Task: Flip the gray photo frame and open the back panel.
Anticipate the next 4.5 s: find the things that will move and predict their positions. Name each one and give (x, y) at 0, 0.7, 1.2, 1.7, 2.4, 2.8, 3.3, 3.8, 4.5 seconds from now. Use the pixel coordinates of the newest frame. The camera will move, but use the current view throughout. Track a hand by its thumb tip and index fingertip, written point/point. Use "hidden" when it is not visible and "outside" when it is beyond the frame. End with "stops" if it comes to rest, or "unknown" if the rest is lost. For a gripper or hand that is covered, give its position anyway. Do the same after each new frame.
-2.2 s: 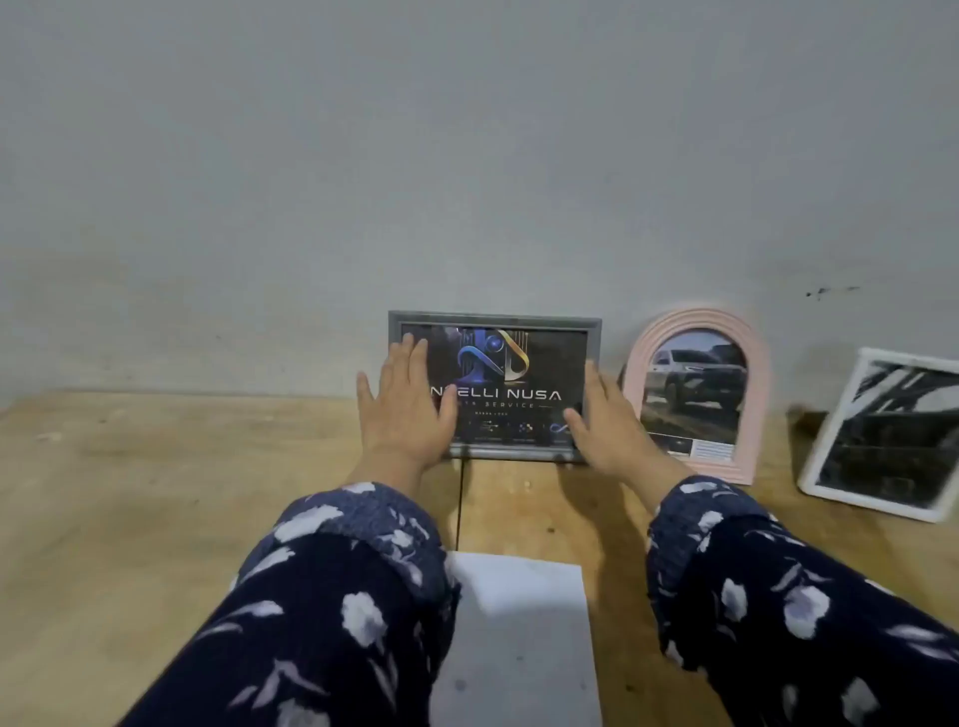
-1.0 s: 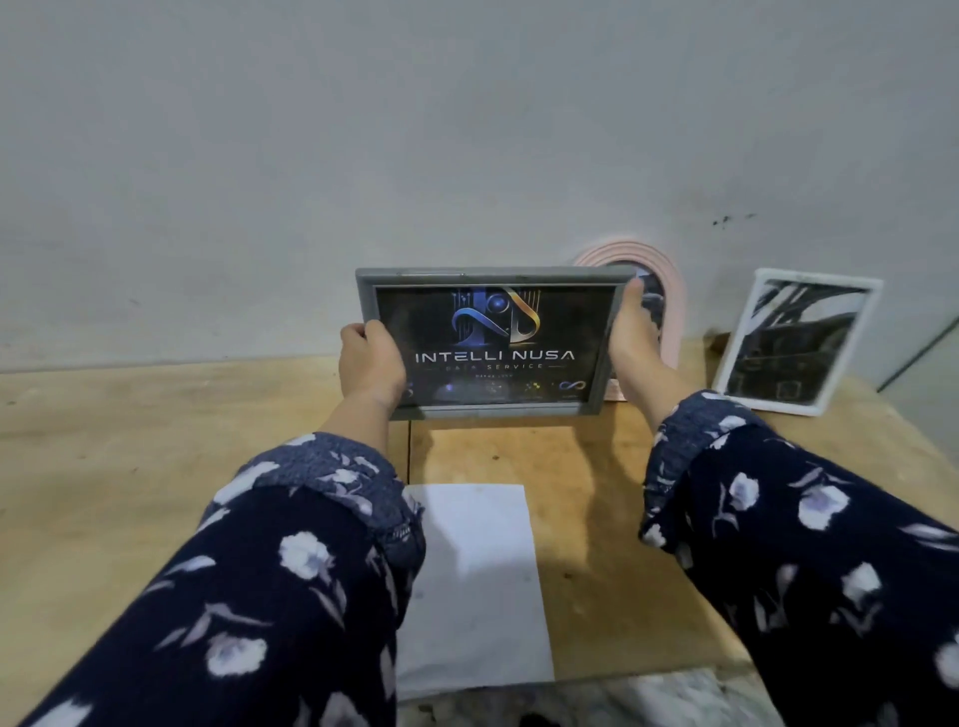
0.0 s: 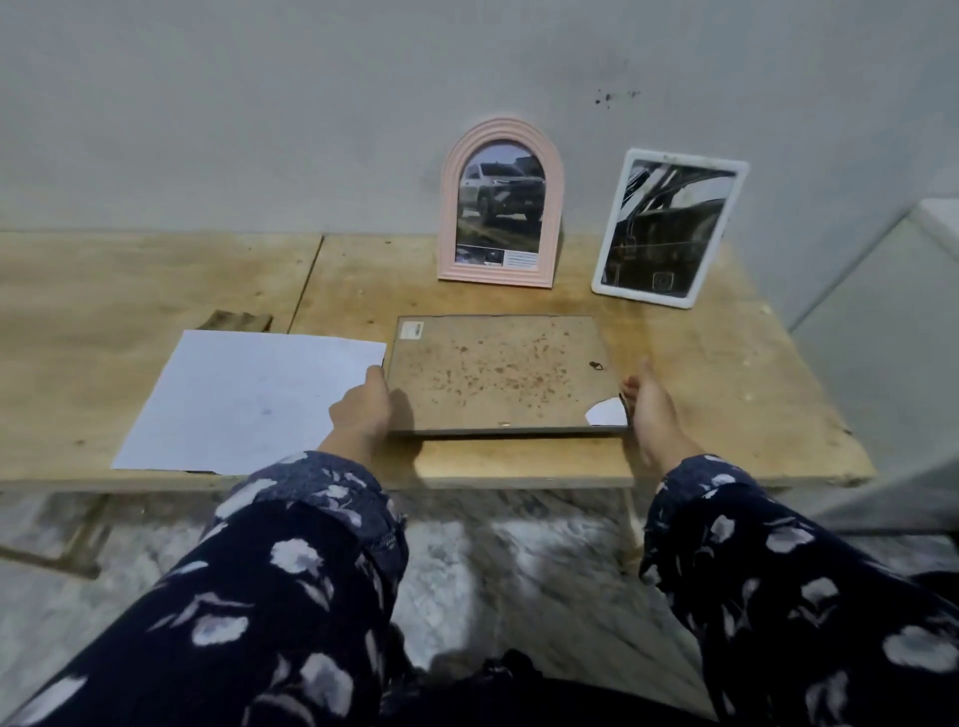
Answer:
brown speckled back panel: (502, 373) (539, 370) (549, 360) (553, 346) (542, 359) (541, 359) (530, 356) (524, 340) (621, 265)
left hand: (372, 370)/(387, 395) (600, 417)/(583, 374) (604, 400)/(591, 370) (600, 401)/(584, 383) (558, 430)/(543, 377) (548, 434)/(538, 380) (528, 439)/(514, 365) (447, 386)/(490, 348) (548, 283)/(593, 272)
right hand: (639, 351)/(614, 381) (623, 428)/(626, 420) (622, 430)/(625, 423) (619, 394)/(605, 370) (617, 404)/(602, 371) (585, 414)/(561, 375) (584, 408)/(557, 374) (591, 385)/(557, 361) (695, 317)/(650, 293)

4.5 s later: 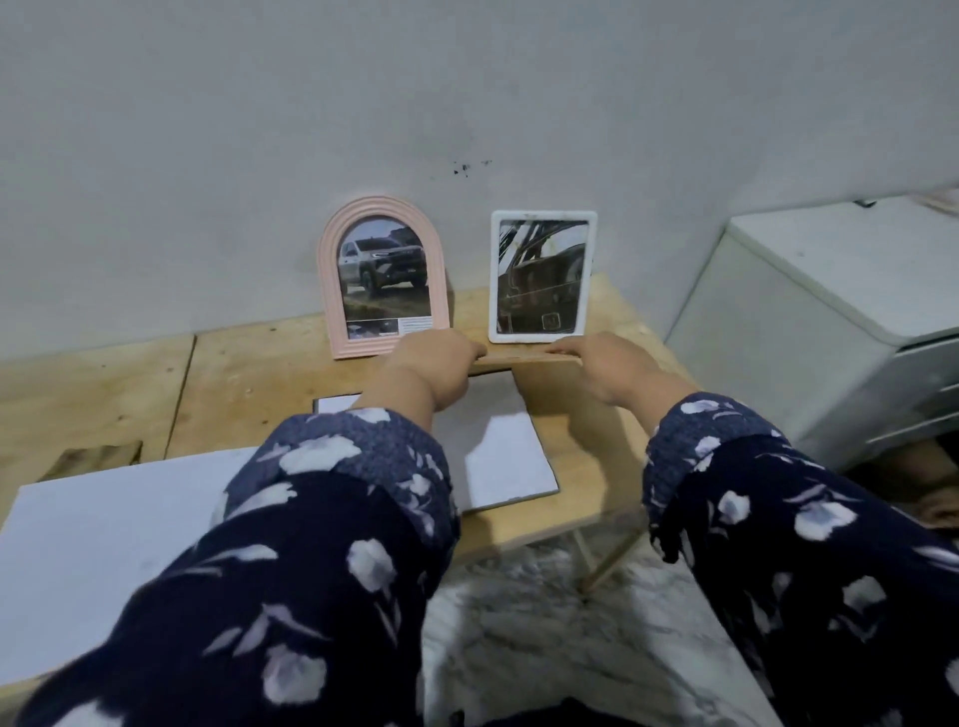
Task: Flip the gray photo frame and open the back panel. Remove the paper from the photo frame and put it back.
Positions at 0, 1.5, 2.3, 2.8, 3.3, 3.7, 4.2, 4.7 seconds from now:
brown speckled back panel: (502, 357) (623, 411) (642, 405) stops
paper with black logo print: (465, 442) (465, 442) (435, 439) (412, 390) (155, 431) outside outside outside
left hand: (445, 359)/(486, 337) (460, 458)/(447, 423) (388, 479)/(351, 439) (308, 399)/(310, 387) outside outside outside outside
right hand: (586, 362)/(543, 346) (563, 421)/(540, 396) (498, 410)/(480, 386) (496, 358)/(499, 324) (269, 377)/(262, 324) (70, 431)/(52, 408) outside (26, 471)/(14, 445)

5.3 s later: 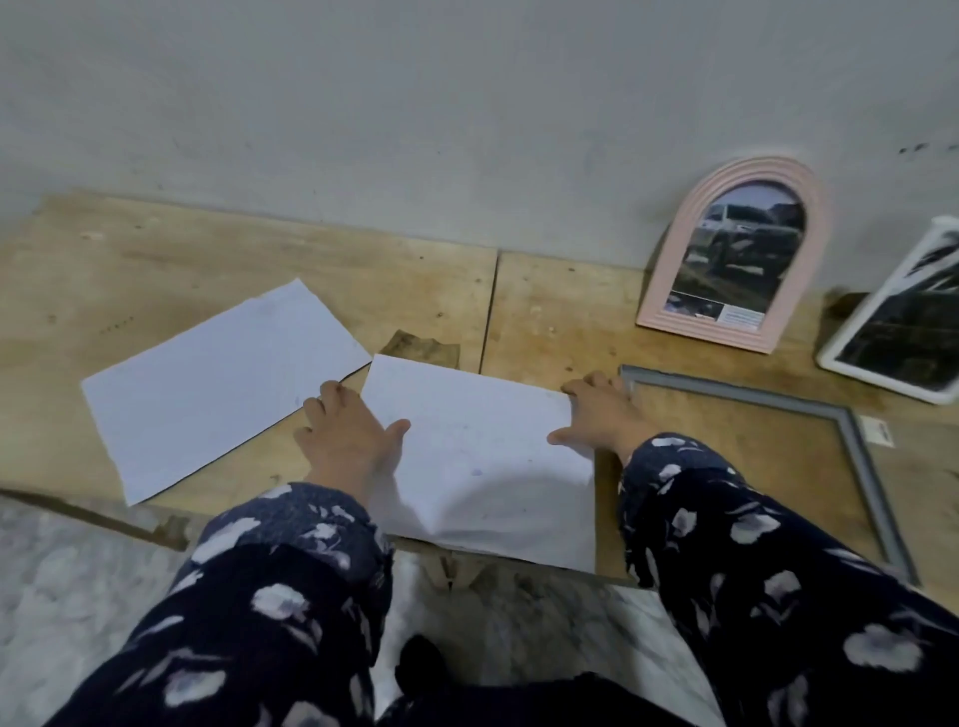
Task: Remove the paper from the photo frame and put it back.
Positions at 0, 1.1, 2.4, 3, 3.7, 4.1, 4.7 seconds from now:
brown speckled back panel: (922, 495) (922, 495) (922, 495) (899, 493) (857, 484) (854, 458) (681, 432)
white paper with blue logo: (477, 460) (707, 405) (738, 463) (705, 457) stops
left hand: (404, 414)/(344, 394) (585, 330)/(573, 330) (669, 475)/(647, 436) (880, 479)/(854, 439) outside/(906, 476) (947, 456)/(895, 429) (699, 434)/(663, 419)
right hand: (546, 434)/(563, 386) (837, 353)/(850, 325) (837, 517)/(836, 476) outside outside outside (919, 487)/(905, 448)

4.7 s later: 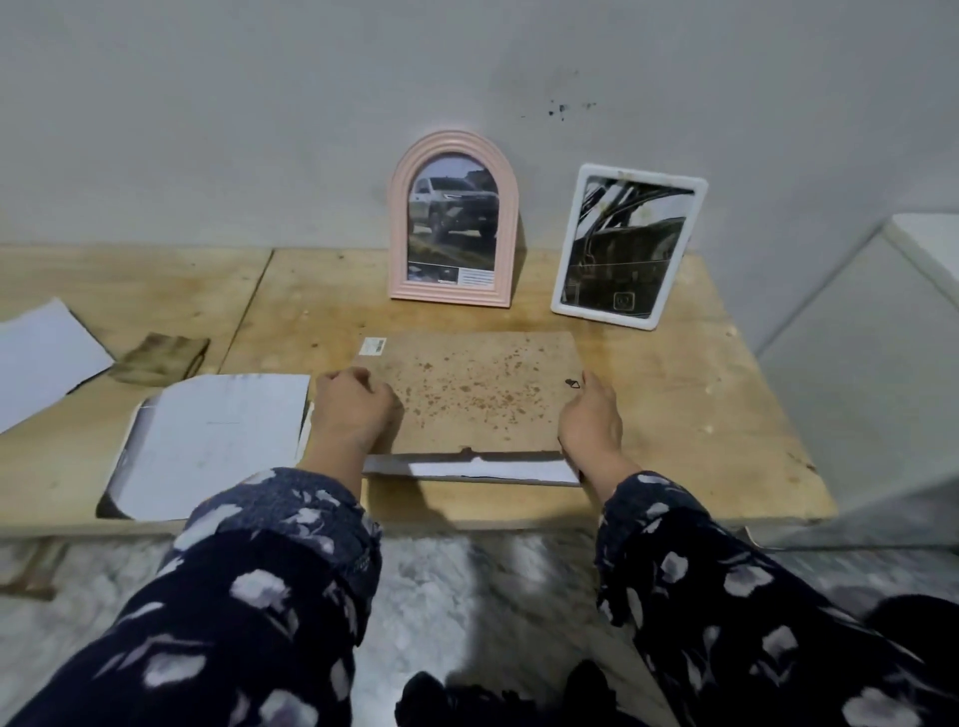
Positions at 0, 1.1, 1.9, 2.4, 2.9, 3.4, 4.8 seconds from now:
gray photo frame: (469, 423) (469, 423) (469, 423) (469, 423) (469, 423) (469, 423) (468, 360)
brown speckled back panel: (469, 393) (453, 401) (459, 401) (457, 402) (457, 400) (455, 403) (465, 349)
left hand: (382, 380)/(368, 374) (416, 441)/(368, 388) (423, 447)/(368, 387) (416, 449)/(372, 388) (382, 456)/(372, 391) (383, 459)/(371, 399) (279, 324)/(331, 348)
right hand: (581, 397)/(582, 367) (570, 449)/(563, 386) (521, 470)/(571, 392) (528, 463)/(534, 384) (420, 463)/(443, 395) (423, 463)/(442, 393) (644, 337)/(598, 357)

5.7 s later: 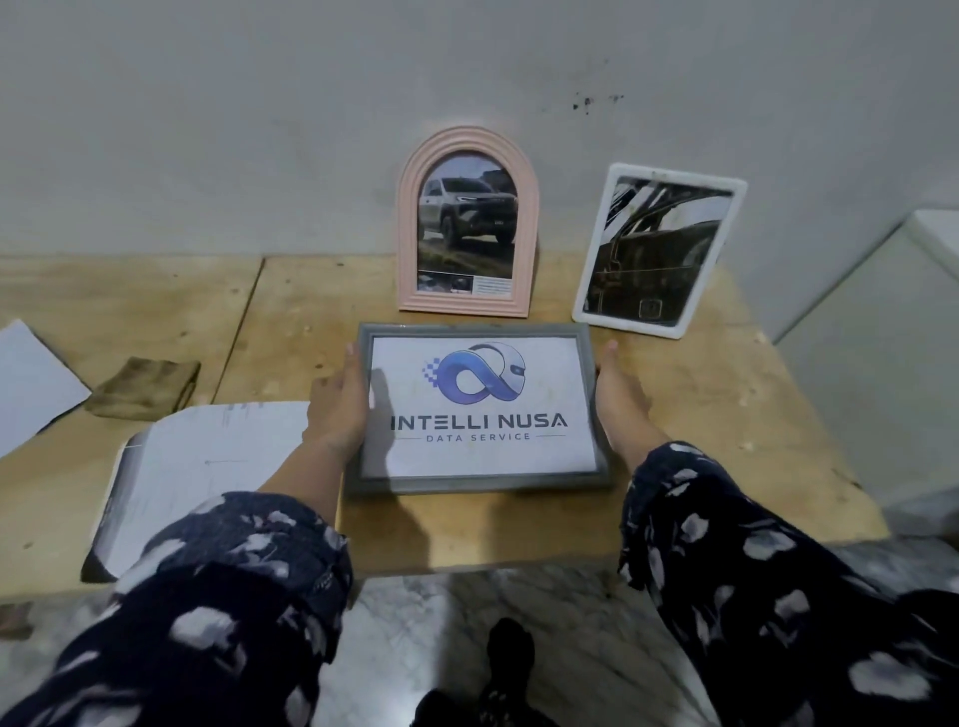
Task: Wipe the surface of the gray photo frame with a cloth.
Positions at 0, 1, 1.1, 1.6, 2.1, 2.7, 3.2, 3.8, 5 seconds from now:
folded brown cloth: (144, 388) (144, 388) (144, 388) (122, 385) (125, 387) (190, 329) (391, 331) (399, 315) (412, 329)
left hand: (349, 337)/(363, 374) (146, 410)/(136, 411) (132, 417)/(119, 431) (93, 456)/(99, 422) (127, 447)/(99, 418) (132, 439)/(107, 395) (355, 419)/(327, 381) (382, 478)/(325, 399) (392, 467)/(348, 398)
right hand: (615, 339)/(598, 381) (267, 353)/(278, 345) (221, 363)/(228, 355) (126, 398)/(138, 390) (142, 411)/(158, 401) (229, 307)/(179, 306) (367, 319)/(427, 283) (409, 327)/(385, 310) (431, 339)/(404, 344)

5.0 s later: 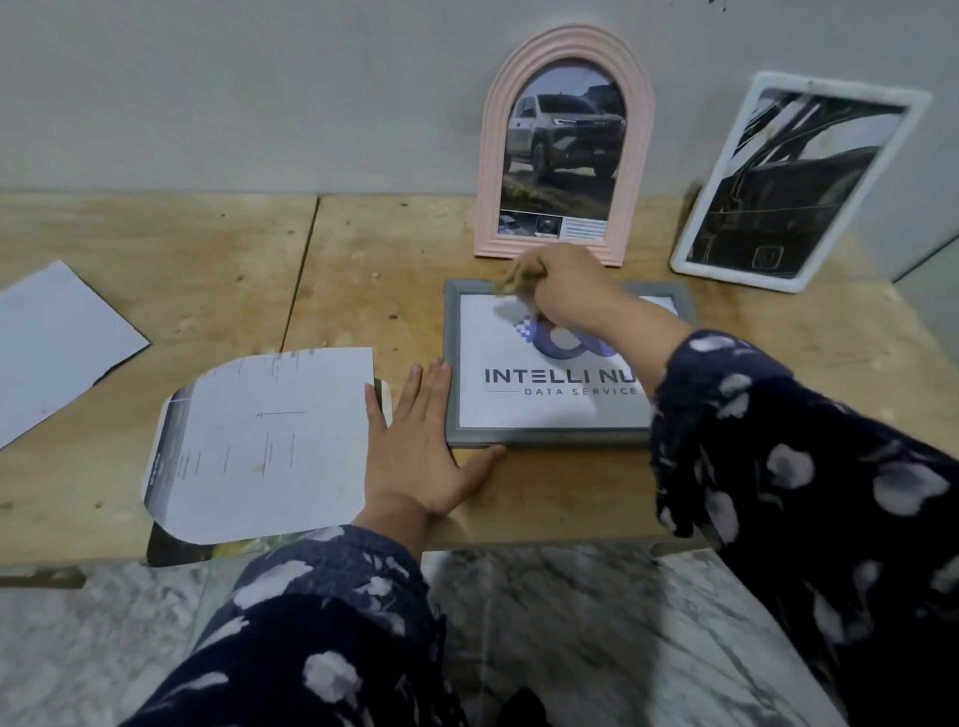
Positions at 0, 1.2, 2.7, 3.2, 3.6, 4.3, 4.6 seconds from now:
folded brown cloth: (520, 276) (553, 282) (580, 408) (581, 405) (628, 381) (620, 366) (632, 394)
left hand: (501, 436)/(443, 355) (502, 436)/(446, 356) (459, 350)/(446, 361) (605, 451)/(533, 363) (600, 439)/(530, 365) stops
right hand: (545, 288)/(510, 294) (571, 306)/(547, 301) (613, 417)/(565, 398) (613, 410)/(567, 400) (647, 377)/(603, 388) (638, 391)/(600, 374) (648, 406)/(614, 401)

